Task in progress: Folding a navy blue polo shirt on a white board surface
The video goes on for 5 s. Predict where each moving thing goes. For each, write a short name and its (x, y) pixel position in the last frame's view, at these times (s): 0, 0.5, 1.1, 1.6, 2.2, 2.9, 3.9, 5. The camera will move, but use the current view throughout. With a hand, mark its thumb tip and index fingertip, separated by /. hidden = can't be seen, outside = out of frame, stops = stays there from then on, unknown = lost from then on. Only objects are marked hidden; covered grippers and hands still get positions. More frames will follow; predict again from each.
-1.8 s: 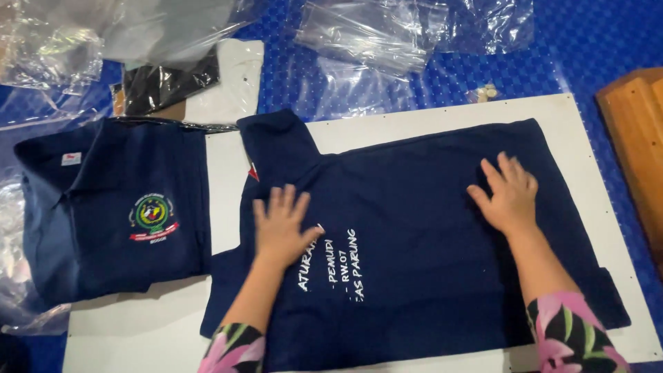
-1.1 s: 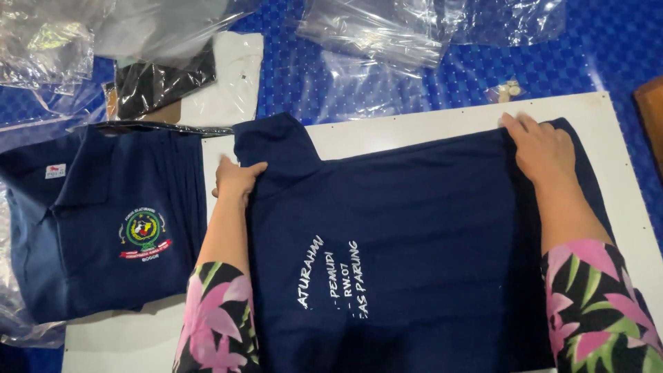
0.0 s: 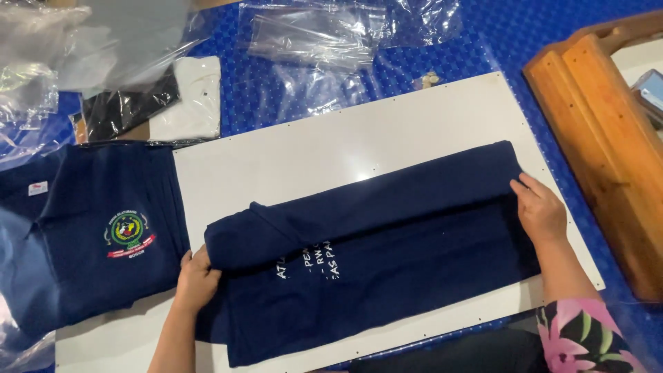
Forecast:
navy blue polo shirt: (373, 259) (395, 257) (388, 254) (387, 254) (384, 255) (377, 260) (378, 262) (376, 268)
left hand: (217, 269)/(225, 253) (236, 304)/(246, 307) (225, 238)/(229, 218) (210, 233)/(217, 226) (211, 234)/(224, 230) (226, 238)/(221, 240) (235, 266)/(230, 254) (205, 276)/(206, 270)
right hand: (524, 194)/(514, 184) (415, 205)/(409, 206) (355, 203)/(362, 190) (353, 203)/(358, 192) (257, 285)/(254, 276) (285, 231)/(279, 231) (228, 259)/(226, 253) (297, 313)/(291, 308)

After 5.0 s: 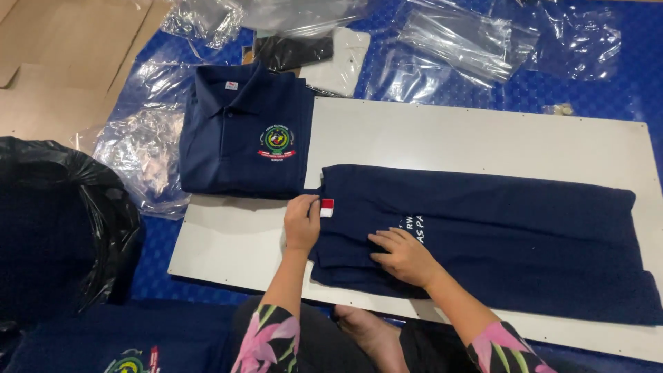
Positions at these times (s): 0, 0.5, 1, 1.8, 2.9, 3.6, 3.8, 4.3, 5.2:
navy blue polo shirt: (471, 243) (469, 235) (467, 232) (461, 237) (472, 241) (468, 237) (462, 233) (472, 237) (464, 233)
left hand: (317, 200)/(319, 197) (331, 201)/(327, 199) (362, 205)/(346, 185) (367, 233)/(350, 206) (372, 200)/(354, 181) (372, 202)/(352, 185) (389, 193)/(376, 174) (622, 226)/(596, 221) (554, 237)/(551, 213)
right hand: (378, 262)/(373, 256) (382, 188)/(385, 187) (405, 207)/(415, 192) (618, 237)/(632, 247) (631, 210)/(638, 205) (620, 192)/(625, 181) outside (647, 291)/(651, 284) (602, 226)/(609, 208)

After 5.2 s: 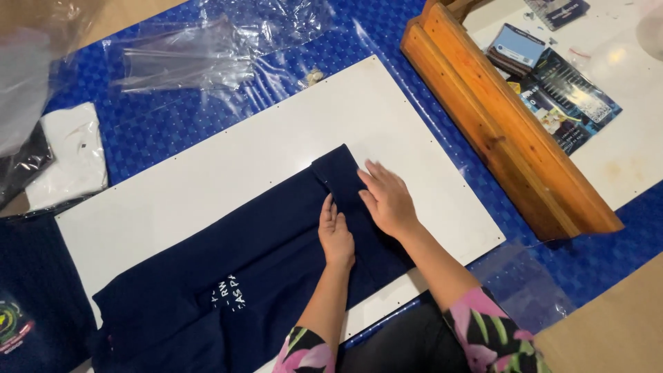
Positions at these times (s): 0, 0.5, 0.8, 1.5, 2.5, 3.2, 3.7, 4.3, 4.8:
navy blue polo shirt: (254, 275) (254, 270) (256, 267) (280, 266) (251, 278) (247, 278) (253, 278) outside (252, 308)
left hand: (342, 213)/(330, 190) (364, 234)/(355, 206) (368, 217)/(355, 205) (353, 226)/(348, 197) (187, 360)/(207, 357) (170, 351)/(166, 342) (188, 330)/(183, 319) outside (166, 370)/(166, 364)
right hand: (360, 190)/(357, 169) (363, 215)/(355, 180) (396, 246)/(415, 207) (323, 351)/(319, 335) (312, 297)/(325, 283) (314, 337)/(327, 316) (306, 314)/(321, 290) (344, 319)/(329, 299) (321, 289)/(330, 275)

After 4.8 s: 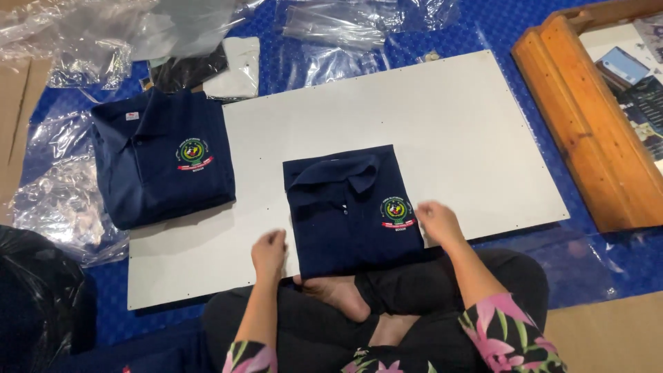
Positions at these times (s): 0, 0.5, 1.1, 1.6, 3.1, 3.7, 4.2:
navy blue polo shirt: (352, 216) (352, 210) (346, 216) (339, 208) (340, 211) (337, 205) (343, 204)
left hand: (287, 231)/(282, 233) (297, 237)/(297, 241) (307, 199)/(294, 202) (327, 191)/(316, 171) (278, 167)/(277, 173) (303, 164)/(299, 162) (325, 193)/(326, 187)
right hand: (413, 211)/(420, 208) (413, 214)/(414, 221) (377, 200)/(371, 203) (321, 163)/(315, 137) (386, 147)/(388, 152) (360, 152)/(360, 153) (336, 202)/(347, 192)

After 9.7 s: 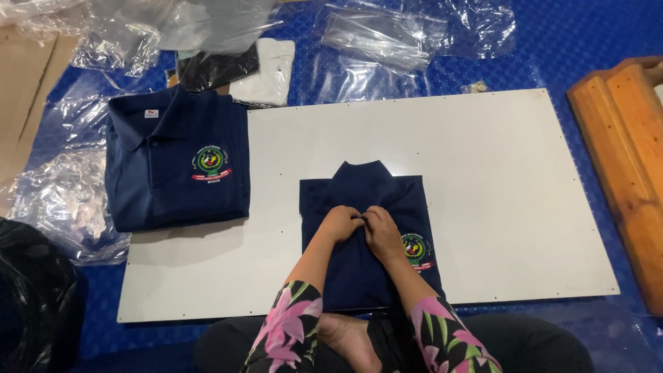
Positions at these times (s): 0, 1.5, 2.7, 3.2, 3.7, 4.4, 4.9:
left hand: (362, 221)/(360, 217) (356, 224)/(358, 216) (356, 220)/(359, 219) (347, 218)/(347, 213) (327, 212)/(305, 199) (413, 177)/(398, 185) (408, 167)/(410, 172)
right hand: (365, 220)/(364, 217) (366, 219)/(363, 215) (361, 221)/(369, 221) (376, 219)/(371, 215) (408, 206)/(429, 190) (388, 239)/(394, 218) (389, 238)/(395, 216)

